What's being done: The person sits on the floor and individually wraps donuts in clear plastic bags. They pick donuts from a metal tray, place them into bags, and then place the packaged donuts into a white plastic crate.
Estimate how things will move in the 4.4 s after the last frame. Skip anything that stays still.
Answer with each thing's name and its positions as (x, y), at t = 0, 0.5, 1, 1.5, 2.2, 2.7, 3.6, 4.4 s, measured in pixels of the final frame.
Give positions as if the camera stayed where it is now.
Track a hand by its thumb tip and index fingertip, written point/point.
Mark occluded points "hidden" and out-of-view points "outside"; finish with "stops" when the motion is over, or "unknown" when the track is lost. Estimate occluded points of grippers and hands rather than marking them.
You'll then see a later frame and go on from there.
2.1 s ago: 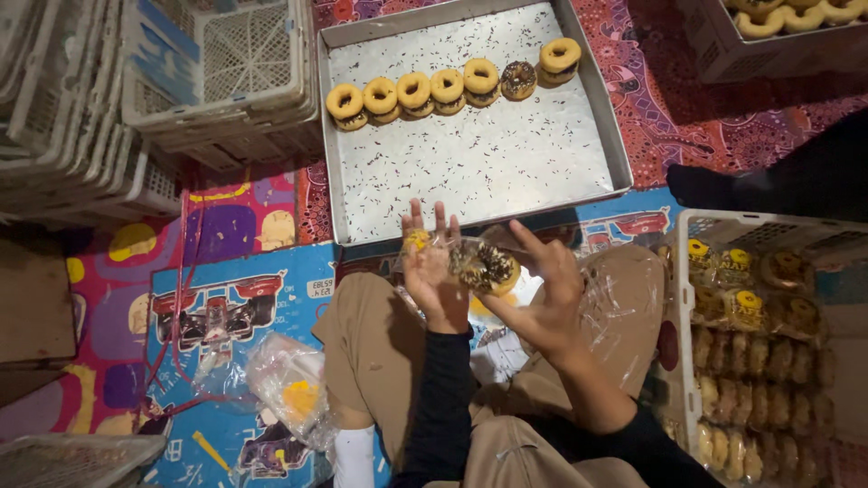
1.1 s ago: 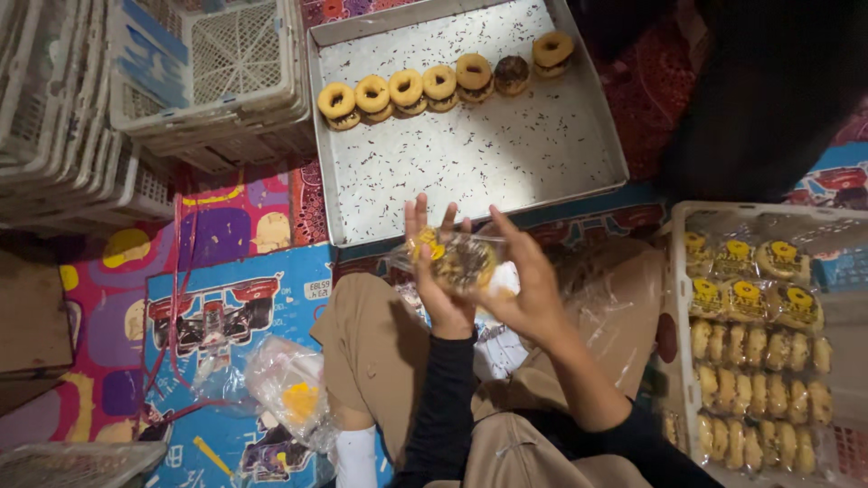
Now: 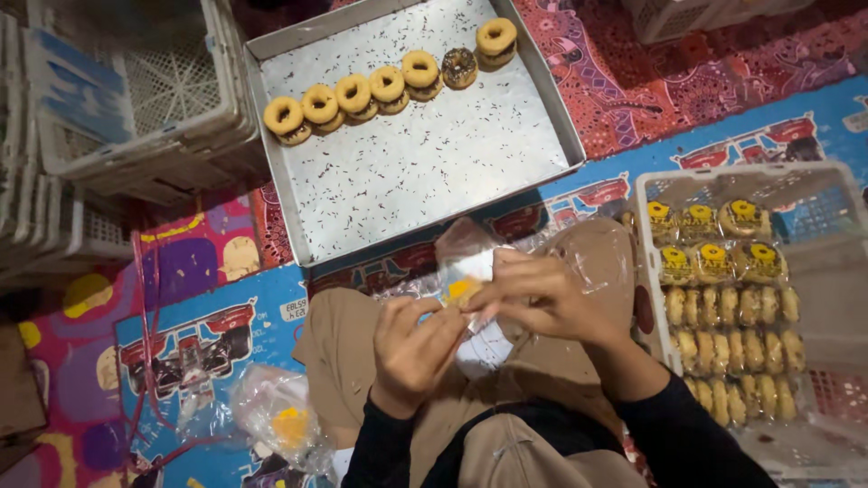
chocolate sprinkle donut: (458, 298) (393, 340) (382, 335) (395, 316) (411, 294) stops
chocolate sprinkle donut: (460, 68) (460, 68) (460, 68) (460, 68) (460, 68) (437, 110) (420, 270) (433, 309)
clear plastic bag with yellow logo: (458, 298) (393, 334) (382, 335) (395, 316) (411, 294) stops
clear plastic bag with yellow logo: hidden hidden hidden hidden (343, 228) (347, 224) (394, 277) (435, 309)
left hand: (462, 324)/(456, 315) (362, 313)/(361, 297) (361, 336)/(356, 340) (414, 264)/(397, 266) (307, 204)/(319, 200) (309, 219)/(323, 207) (384, 278)/(359, 255) (412, 331)/(410, 322)
right hand: (491, 310)/(474, 299) (499, 286)/(491, 253) (407, 332)/(404, 342) (454, 268)/(455, 267) (436, 128)/(431, 134) (438, 124)/(466, 57) (413, 280)/(402, 221) (476, 270)/(465, 257)

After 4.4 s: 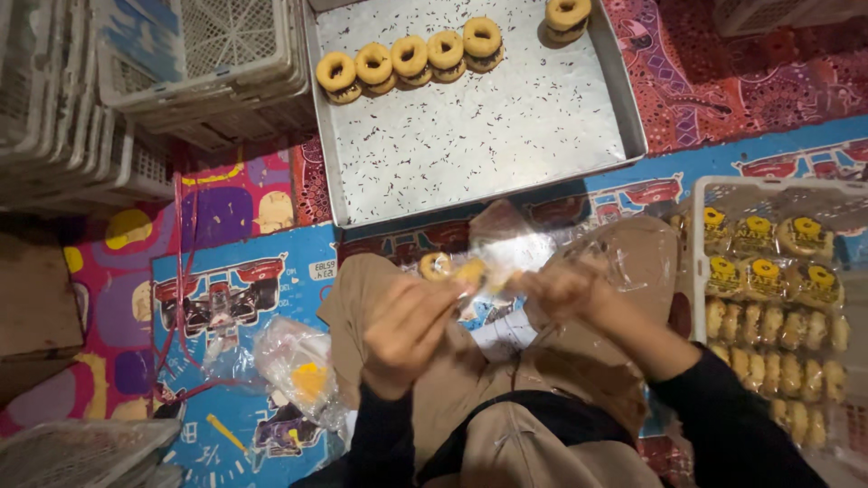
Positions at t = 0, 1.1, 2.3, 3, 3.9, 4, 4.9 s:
chocolate sprinkle donut: (471, 277) (431, 256) stops
chocolate sprinkle donut: (567, 11) hidden outside (439, 217) (506, 258) (500, 262) (412, 283)
clear plastic bag with yellow logo: (471, 277) (431, 256) stops
clear plastic bag with yellow logo: hidden hidden (371, 211) (429, 217) (505, 255) (498, 259) (411, 280)
left hand: (453, 294)/(453, 284) (419, 255)/(412, 245) (338, 210)/(351, 201) (400, 223)/(409, 188) (493, 274)/(488, 265) (499, 287)/(492, 280) (383, 246)/(383, 249)
right hand: (518, 243)/(508, 228) (490, 240)/(493, 243) outside (463, 239)/(475, 169) (515, 269)/(506, 251) (504, 290)/(501, 270) (419, 249)/(414, 244)

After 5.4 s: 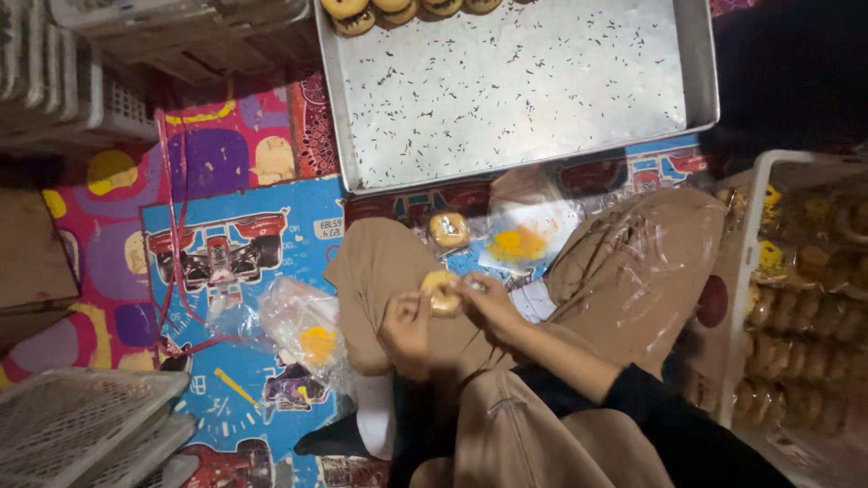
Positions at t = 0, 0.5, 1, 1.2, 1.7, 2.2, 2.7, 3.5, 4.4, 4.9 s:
chocolate sprinkle donut: hidden hidden (541, 230) (669, 307) (726, 286) stops
chocolate sprinkle donut: (449, 230) (445, 220) (564, 232) (695, 310) (746, 288) (757, 286) (778, 294) stops
chocolate sprinkle donut: (441, 291) (442, 216) (550, 231) (682, 308) (743, 287) (756, 284) (783, 293) (818, 324) (867, 301) (834, 302)
clear plastic bag with yellow logo: (441, 291) (448, 216) hidden hidden hidden hidden hidden hidden hidden hidden
left hand: (425, 295)/(418, 298) (446, 207)/(405, 203) (598, 263)/(585, 216) (727, 350)/(788, 349) (657, 299)/(663, 278) (569, 264)/(571, 251) (554, 263)/(552, 249) (544, 266)/(541, 253) (478, 230)/(473, 216) (430, 230)/(425, 217)
right hand: (459, 287)/(463, 294) (448, 209)/(474, 198) (598, 238)/(589, 211) (720, 314)/(693, 278) (753, 294)/(802, 278) (771, 297)/(793, 300) (815, 301)/(811, 300) (825, 313)/(837, 312) (863, 292)/outside outside

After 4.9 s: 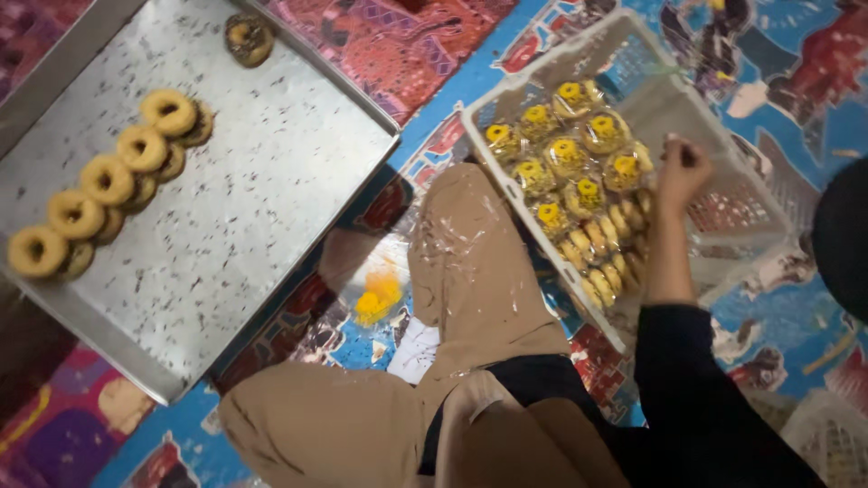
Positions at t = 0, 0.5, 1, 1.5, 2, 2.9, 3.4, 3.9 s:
chocolate sprinkle donut: (167, 113) (167, 113) (167, 113) (167, 113) (167, 113) (119, 144) (235, 368) (200, 399)
clear plastic bag with yellow logo: hidden hidden hidden hidden (318, 305) (109, 390) (167, 415) (169, 439)
left hand: (262, 381)/(252, 372) (126, 485)/(121, 482) outside (250, 383)/(259, 373) (350, 320)/(352, 309) (91, 399)/(91, 379) (169, 391)/(163, 363) (195, 416)/(181, 357)
right hand: (674, 129)/(671, 133) outside outside (324, 287)/(331, 283) (371, 318)/(355, 307) (106, 184)/(60, 112) (244, 403)/(193, 347) (234, 459)/(204, 383)

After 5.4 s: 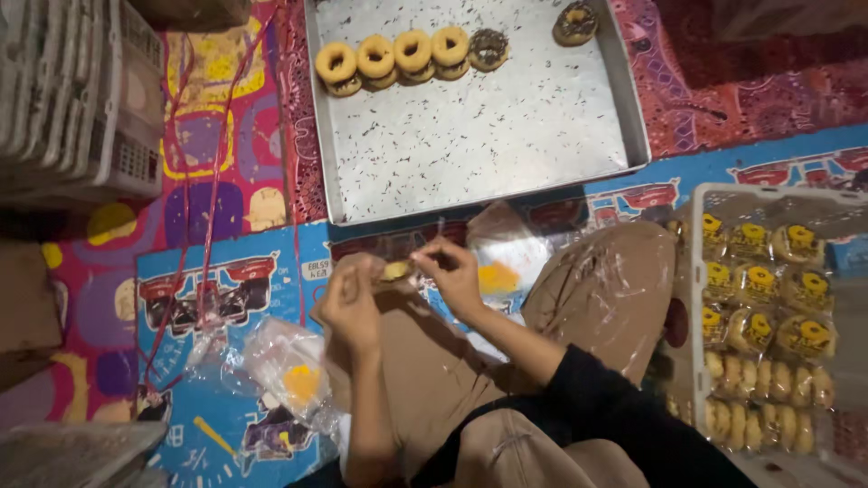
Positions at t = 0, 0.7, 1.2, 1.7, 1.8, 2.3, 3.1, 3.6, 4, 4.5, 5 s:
chocolate sprinkle donut: (395, 271) (435, 261) (437, 249) (437, 249) (437, 249) (437, 249) (437, 249) (437, 249) (437, 249) hidden hidden
chocolate sprinkle donut: (575, 23) (575, 23) (575, 23) (575, 23) (575, 23) (500, 99) (451, 240) (503, 277) (467, 301) (395, 274) (429, 254)
clear plastic bag with yellow logo: (395, 271) (435, 261) (437, 249) (437, 249) (437, 249) (437, 249) (437, 249) (437, 249) (437, 249) hidden hidden
clear plastic bag with yellow logo: hidden hidden (529, 211) (349, 201) (361, 201) (368, 189) (448, 242) (501, 276) (467, 301) (395, 274) (429, 254)
left hand: (367, 266)/(365, 266) (430, 257)/(408, 253) (552, 266)/(557, 246) (326, 189)/(326, 183) (342, 190)/(335, 182) (339, 186)/(352, 155) (420, 245)/(412, 218) (485, 293)/(480, 287) (459, 319)/(458, 313) (371, 277)/(371, 279) (417, 257)/(403, 260)
right hand: (417, 261)/(417, 258) (483, 247)/(485, 247) (529, 260)/(531, 227) (563, 65)/(569, 41) (572, 38)/(591, 9) (497, 122)/(513, 79) (464, 251)/(484, 199) (512, 291)/(500, 255) (493, 303)/(485, 283) (418, 274)/(415, 272) (485, 257)/(488, 247)

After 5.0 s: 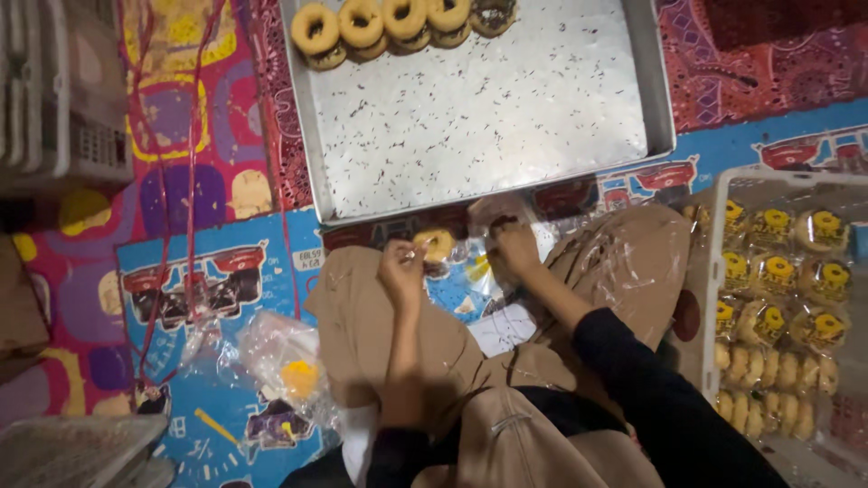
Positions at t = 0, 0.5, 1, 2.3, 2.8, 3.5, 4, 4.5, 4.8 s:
chocolate sprinkle donut: hidden hidden hidden hidden hidden hidden hidden (490, 251) (620, 325)
chocolate sprinkle donut: (433, 245) (439, 243) (439, 243) (439, 243) (439, 243) (439, 243) (469, 246) (501, 250) (665, 347)
chocolate sprinkle donut: (492, 14) (492, 14) (495, 9) (502, 391) (468, 368) (396, 306) (607, 283) (780, 367) (866, 383)
clear plastic bag with yellow logo: hidden (518, 219) (329, 216) (501, 405) (469, 390) (395, 308) (610, 283) (781, 367) (866, 383)
left hand: (420, 251)/(406, 253) (540, 255)/(543, 253) (302, 222)/(313, 215) (466, 312)/(460, 294) (466, 386)/(460, 384) (377, 312)/(374, 317) (466, 277)/(470, 240) (506, 270)/(517, 221) (669, 372)/(676, 306)
right hand: (493, 247)/(496, 236) (535, 263)/(523, 240) (480, 58)/outside (499, 329)/(479, 277) (491, 356)/(494, 343) (418, 289)/(417, 294) (610, 293)/(609, 276) (774, 371)/(800, 366) (688, 405)/(771, 347)

